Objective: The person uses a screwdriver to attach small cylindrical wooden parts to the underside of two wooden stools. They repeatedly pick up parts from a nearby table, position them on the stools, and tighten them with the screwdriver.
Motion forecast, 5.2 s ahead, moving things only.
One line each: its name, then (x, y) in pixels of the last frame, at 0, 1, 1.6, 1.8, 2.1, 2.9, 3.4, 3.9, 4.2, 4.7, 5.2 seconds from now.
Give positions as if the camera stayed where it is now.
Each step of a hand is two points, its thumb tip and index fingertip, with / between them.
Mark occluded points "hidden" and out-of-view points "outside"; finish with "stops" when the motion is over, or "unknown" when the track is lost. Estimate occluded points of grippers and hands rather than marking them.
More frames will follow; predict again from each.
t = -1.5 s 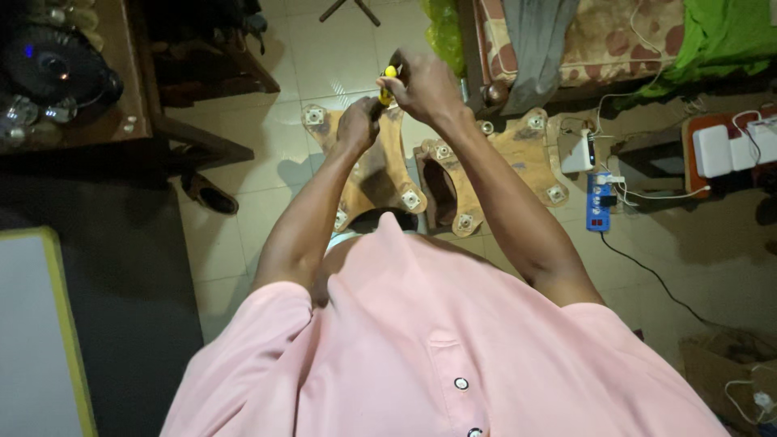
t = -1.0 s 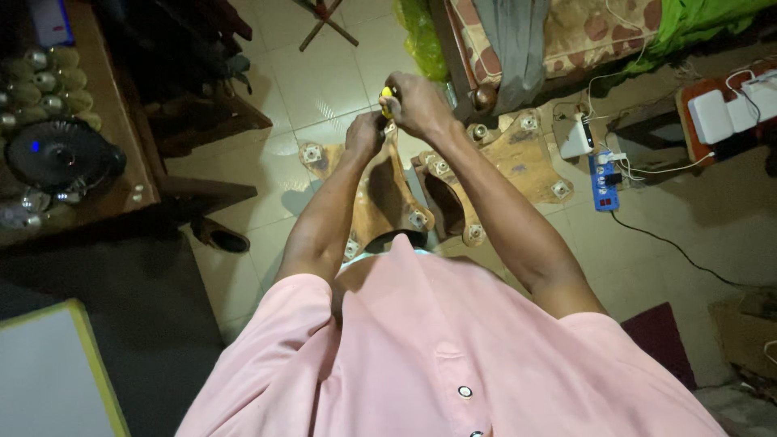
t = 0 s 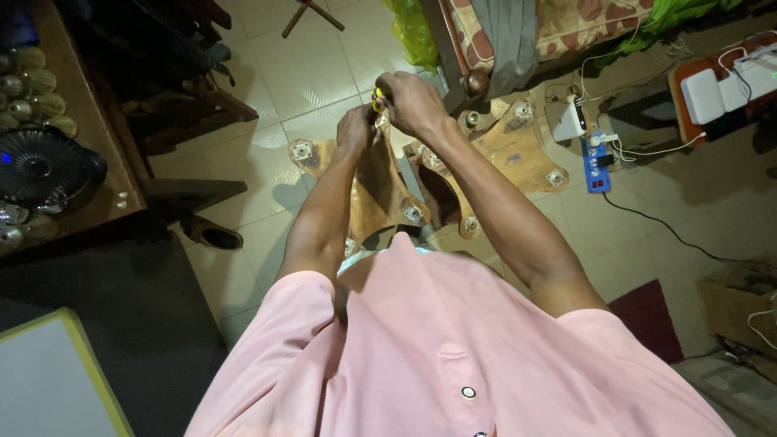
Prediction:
yellow-handled screwdriver: (379, 100) (379, 102) (387, 105) (396, 113) (398, 139) (394, 183) (387, 185) (398, 202) stops
left hand: (375, 126)/(376, 114) (378, 116)/(377, 112) (379, 114)/(385, 108) (379, 114)/(387, 106) (387, 128)/(395, 123) (390, 211)/(387, 201) (389, 205)/(377, 195) (393, 230)/(382, 221) (362, 240)/(355, 231) (312, 255)/(308, 246) (258, 270)/(257, 261)
right hand: (391, 95)/(382, 89) (393, 88)/(384, 80) (408, 111)/(409, 98) (427, 135)/(436, 119) (413, 176)/(423, 154) (393, 219)/(401, 217) (391, 212)/(405, 208) (400, 231)/(403, 225) (388, 241)/(391, 236) (325, 252)/(332, 244) (270, 261)/(277, 254)

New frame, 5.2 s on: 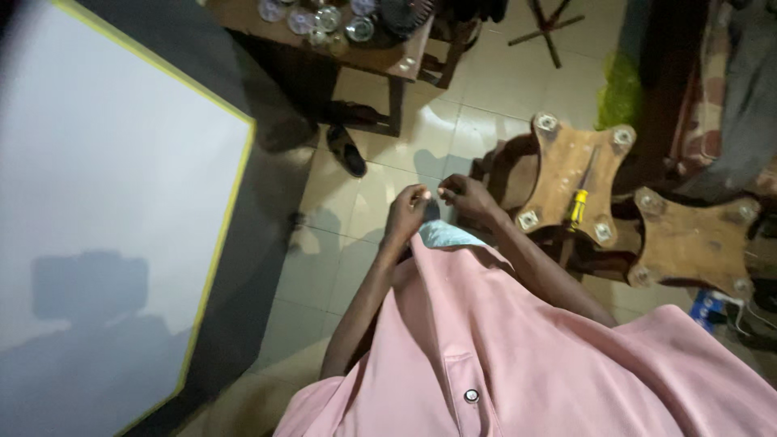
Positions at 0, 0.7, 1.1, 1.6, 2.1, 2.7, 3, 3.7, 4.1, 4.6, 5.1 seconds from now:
silver cylindrical foot part: hidden outside outside outside outside hidden hidden outside outside (386, 116) (496, 189)
gold flanged cylindrical foot part: hidden outside outside outside outside (337, 9) (338, 20) (347, 8) (338, 31) (423, 104) (518, 191)
left hand: (426, 195)/(422, 187) (345, 131)/(341, 124) (282, 59)/(282, 51) (302, 36)/(302, 17) outside (316, 14)/outside (316, 10)/outside outside outside (381, 110)/(386, 108) (504, 190)/(505, 173)
right hand: (439, 192)/(440, 190) (419, 117)/(421, 117) (400, 81)/(403, 82) (375, 18)/(372, 7) outside outside (334, 4)/outside (343, 2)/outside (335, 23)/(339, 8) (428, 103)/(434, 91) (533, 199)/(541, 188)

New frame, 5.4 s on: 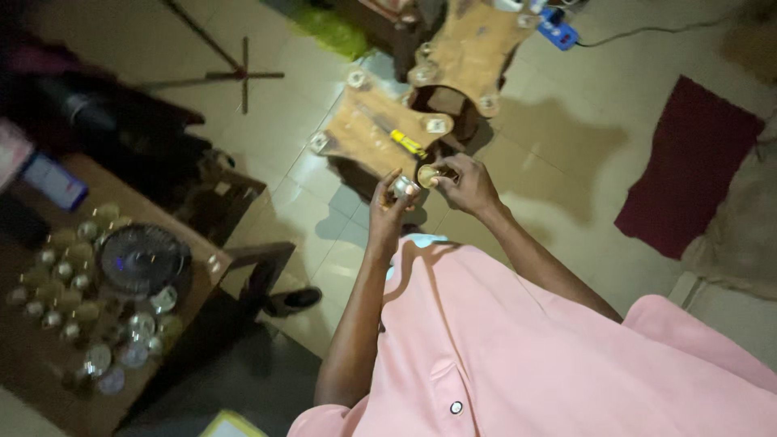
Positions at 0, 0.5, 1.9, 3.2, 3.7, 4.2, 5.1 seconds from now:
silver cylindrical foot part: (404, 188) (456, 143) (447, 75) (469, 112) (469, 112) (469, 112) hidden
gold flanged cylindrical foot part: (430, 176) (498, 146) (504, 81) (483, 128) (480, 120) (448, 114) (427, 111)
small dark screw: hidden hidden hidden hidden (497, 107) (495, 93) (509, 93)
left hand: (411, 192)/(399, 170) (467, 150)/(444, 139) (455, 92)/(443, 67) (530, 111)/(503, 100) (522, 106)/(495, 96) (463, 116)/(448, 96) (443, 118)/(425, 100)
right hand: (437, 181)/(437, 166) (512, 146)/(512, 135) (520, 75)/(518, 61) (496, 114)/(483, 114) (494, 104)/(491, 108) (489, 92)/(480, 89) (501, 84)/(492, 102)

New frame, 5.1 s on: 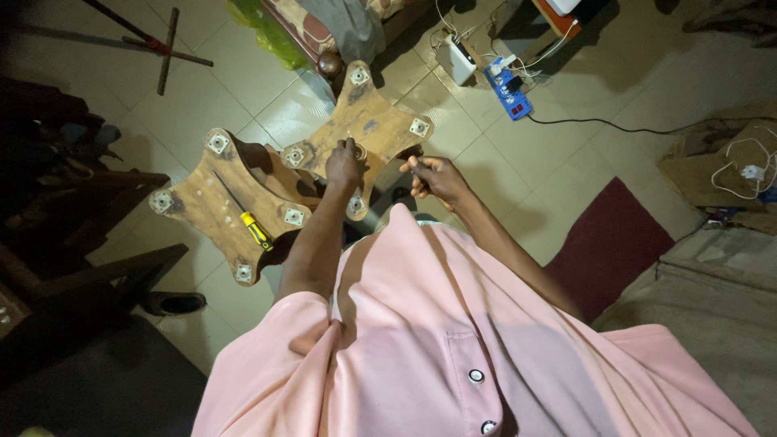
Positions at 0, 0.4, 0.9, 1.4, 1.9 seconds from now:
gold flanged cylindrical foot part: (358, 152) (361, 153) (350, 174) (359, 196) (366, 199)
small dark screw: (420, 170) (418, 170) (407, 157) (366, 194) hidden
left hand: (368, 166)/(352, 143) (368, 167)/(357, 142) (362, 182)/(338, 164) (372, 204)/(345, 185) (374, 201)/(351, 185)
right hand: (412, 160)/(405, 172) (409, 162)/(400, 164) (394, 159)/(394, 158) (373, 196)/(362, 188) (372, 195)/(357, 188)

